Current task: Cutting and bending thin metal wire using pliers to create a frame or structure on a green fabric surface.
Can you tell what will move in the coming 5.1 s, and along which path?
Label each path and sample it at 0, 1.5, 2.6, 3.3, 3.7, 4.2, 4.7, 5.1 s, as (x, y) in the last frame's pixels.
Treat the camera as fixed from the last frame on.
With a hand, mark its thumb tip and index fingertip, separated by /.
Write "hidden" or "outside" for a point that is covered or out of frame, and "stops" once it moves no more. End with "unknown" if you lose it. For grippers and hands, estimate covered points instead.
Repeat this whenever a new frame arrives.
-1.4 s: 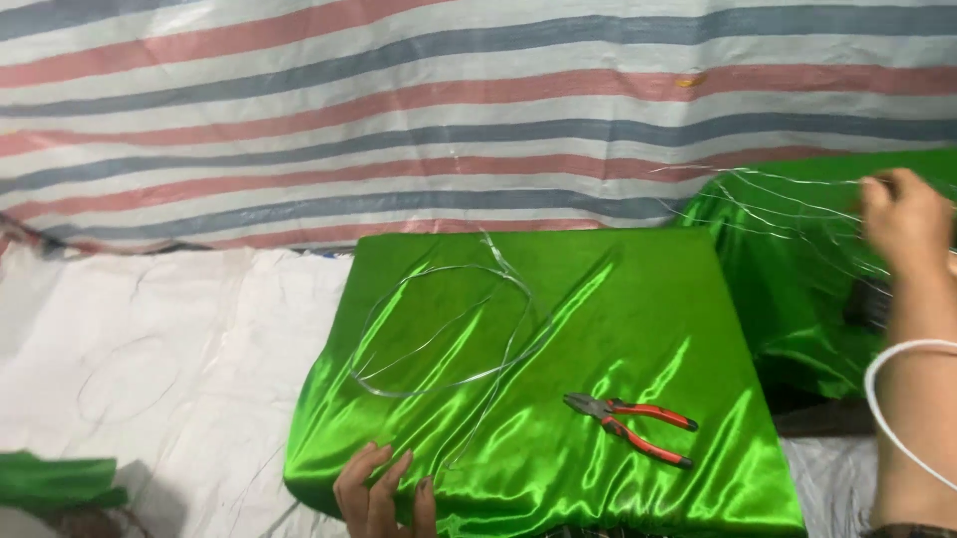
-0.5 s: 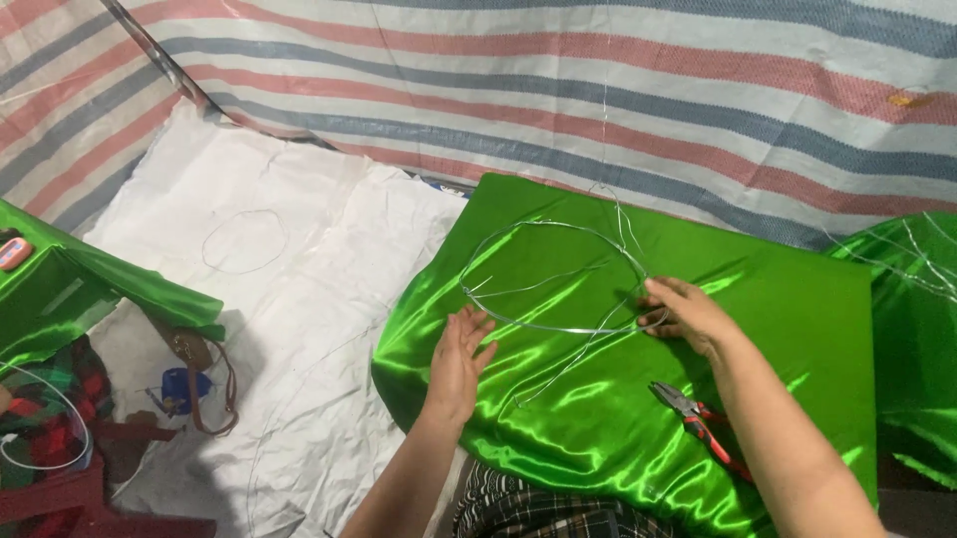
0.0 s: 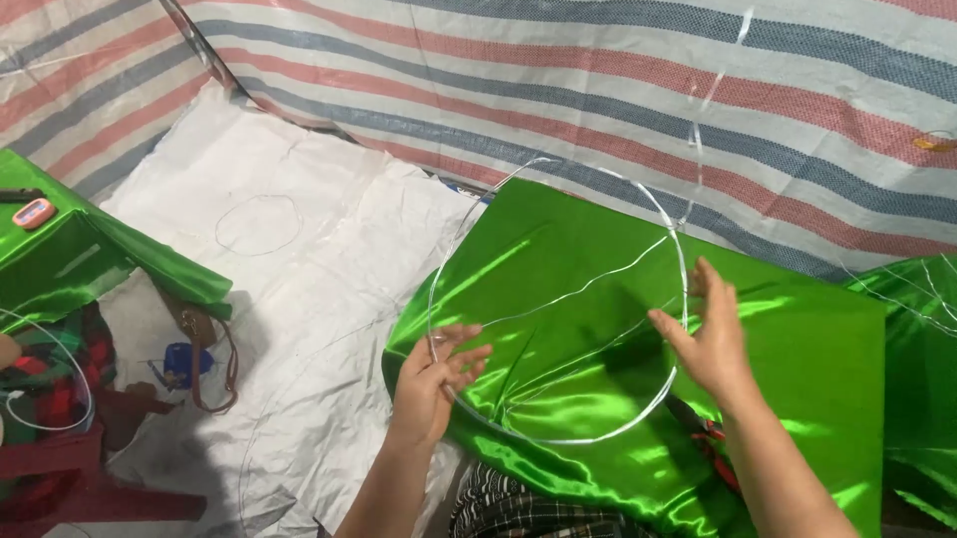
round wire hoop: (558, 299) (560, 343) (529, 372) (489, 378) (494, 392) (500, 387) (512, 388) (514, 391)
long thin wire strand: (680, 284) (707, 328) (666, 360) (622, 375) (604, 360) (598, 345) (609, 351) (606, 355)
left hand: (456, 372)/(458, 329) (457, 356)/(434, 323) (555, 327)/(606, 332) (546, 334)/(583, 360) (561, 342)/(581, 355) (589, 362)/(603, 379) (613, 406)/(599, 396) (481, 397)/(479, 344)
right hand: (652, 315)/(700, 264) (781, 285)/(756, 282) (742, 312)/(722, 300) (653, 312)/(639, 308) (625, 327)/(629, 319) (550, 362)/(568, 302) (564, 373)/(567, 344) (562, 363)/(566, 349)

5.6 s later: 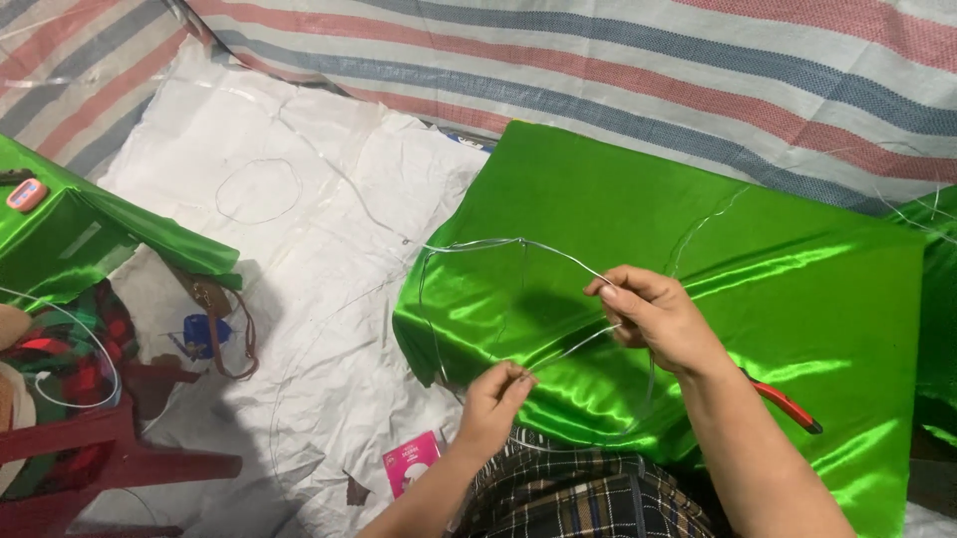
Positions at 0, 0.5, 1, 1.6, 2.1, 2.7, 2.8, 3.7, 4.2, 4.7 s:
round wire hoop: (535, 341) (541, 371) (548, 372) (486, 345) (502, 321) (522, 334) (521, 332) (508, 329) (497, 337) (489, 330)
long thin wire strand: (636, 314) (667, 376) (602, 337) (616, 281) (646, 263) (673, 202) (670, 220) (606, 330) (604, 293) (623, 325)
left hand: (527, 381)/(533, 381) (580, 339)/(575, 349) (572, 257)/(565, 218) (583, 356)/(575, 320) (564, 260)/(539, 199) (633, 376)/(618, 331) (634, 366)/(643, 344) (596, 350)/(610, 342) (589, 373)/(588, 337) (562, 397)/(560, 342)
right hand: (609, 291)/(593, 291) (658, 363)/(625, 341) (586, 325)/(550, 351) (570, 273)/(554, 277) (606, 236)/(581, 236) (704, 221)/(681, 207) (688, 240)/(667, 226) (570, 369)/(550, 362) (626, 329)/(606, 287) (606, 325)/(594, 315)

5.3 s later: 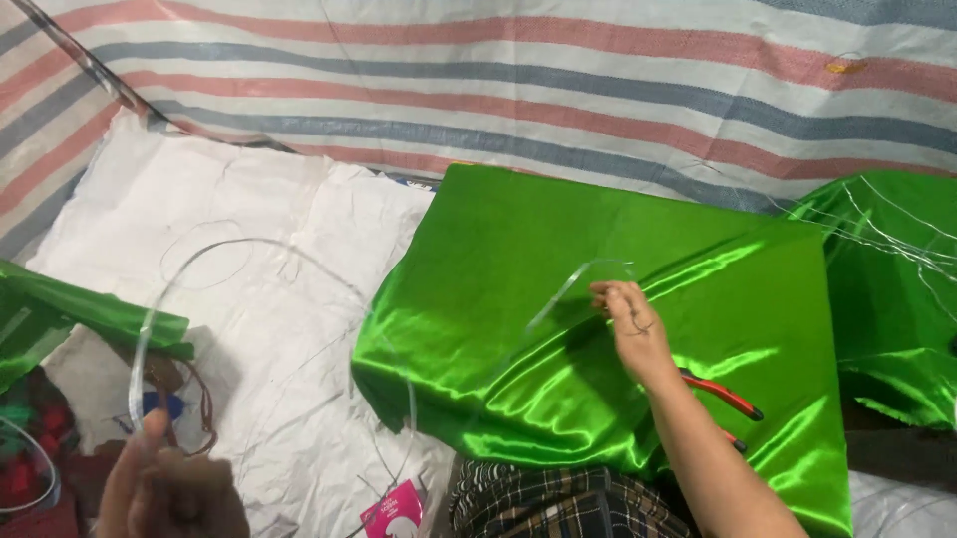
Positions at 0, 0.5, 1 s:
round wire hoop: (269, 381) (304, 264) (494, 233)
long thin wire strand: (621, 284) (694, 320) (685, 344)
left hand: (144, 483)/(158, 427) (176, 355)/(163, 321) (411, 255)/(421, 258)
right hand: (612, 295)/(594, 292) (686, 300)/(653, 295) (682, 313)/(650, 313)

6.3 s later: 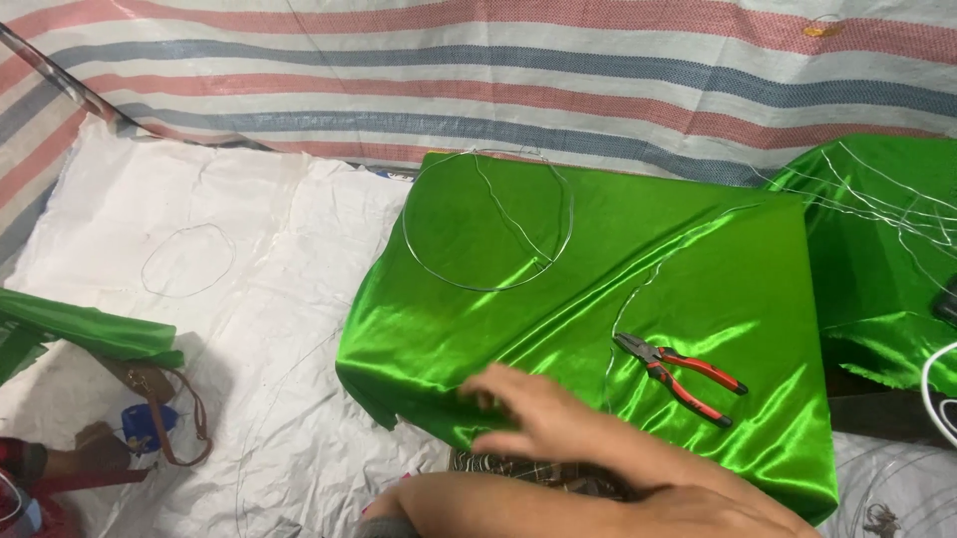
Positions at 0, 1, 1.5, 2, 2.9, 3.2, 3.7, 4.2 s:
long thin wire strand: (613, 351) (546, 311) (585, 310) (606, 286) (654, 241) (656, 251) (648, 249) (567, 276)
left hand: outside (459, 483)/(470, 476) (437, 494)/(445, 491) (398, 421)/(401, 418) (443, 358)/(453, 348) (467, 362)/(469, 336) (467, 357)/(475, 364) (502, 326)/(517, 344)
right hand: (486, 439)/(472, 388) (607, 264)/(626, 249) (626, 236)/(595, 233) (655, 201)/(633, 202) (770, 132)/(750, 117) (752, 135)/(738, 121) (751, 143)/(741, 128) (663, 195)/(620, 186)

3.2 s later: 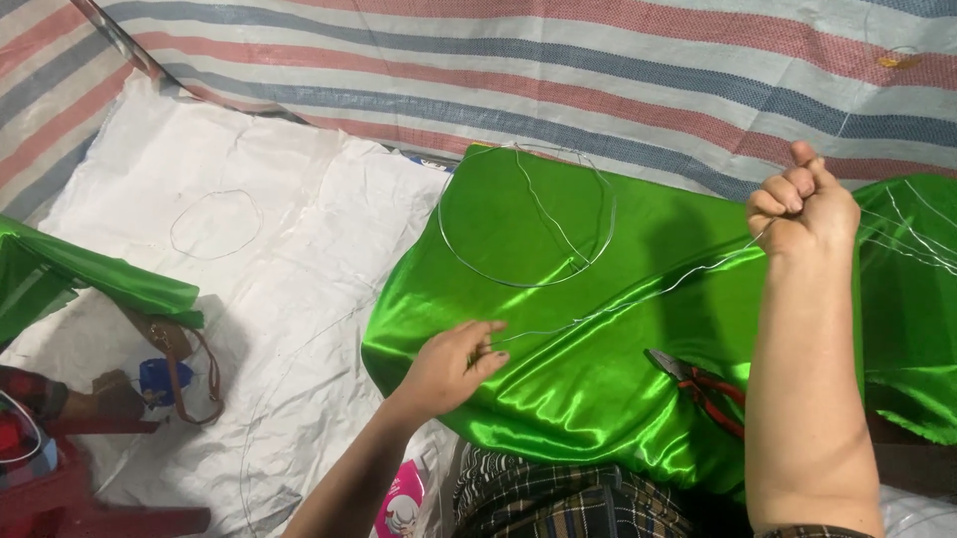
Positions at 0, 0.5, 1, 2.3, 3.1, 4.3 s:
long thin wire strand: (703, 269) (699, 266) (611, 284) (610, 309) (596, 272) (628, 280)
left hand: (500, 357)/(503, 331) (499, 351)/(505, 359) (535, 325)/(549, 345) (599, 404)/(605, 364) (574, 355)/(587, 381) (512, 251)/(516, 245)
right hand: (823, 161)/(812, 145) (821, 170)/(815, 153) (727, 213)/(682, 198) (675, 216)/(627, 225) (604, 260)/(562, 278) (685, 233)/(633, 229)

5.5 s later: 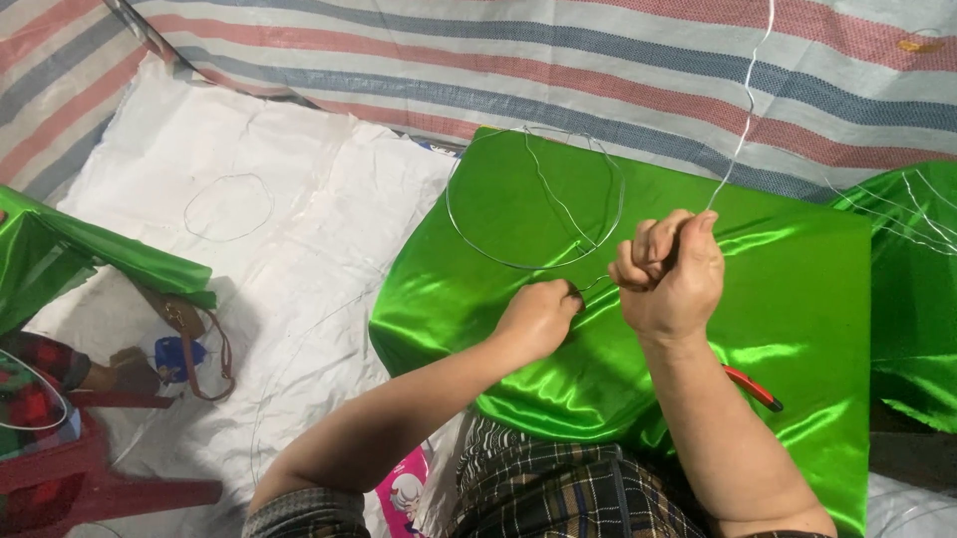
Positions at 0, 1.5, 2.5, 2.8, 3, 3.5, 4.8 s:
long thin wire strand: (636, 269) (637, 308) (621, 306) (606, 302) (585, 305) (543, 291) (577, 286)
red-handled pliers: (736, 383) (736, 383) (736, 383) (736, 383) (736, 383) (686, 366) (613, 318)
left hand: (572, 302)/(571, 310) (583, 409)/(570, 420) (507, 426)/(493, 444) (530, 414)/(528, 405) (535, 372)/(552, 371) (505, 365)/(520, 365) (498, 365)/(498, 361)
right hand: (730, 213)/(667, 255) (681, 222)/(670, 236) (690, 235)/(672, 230) (684, 236)/(674, 237) (661, 252)/(660, 232) (695, 411)/(686, 362) (625, 376)/(607, 321)

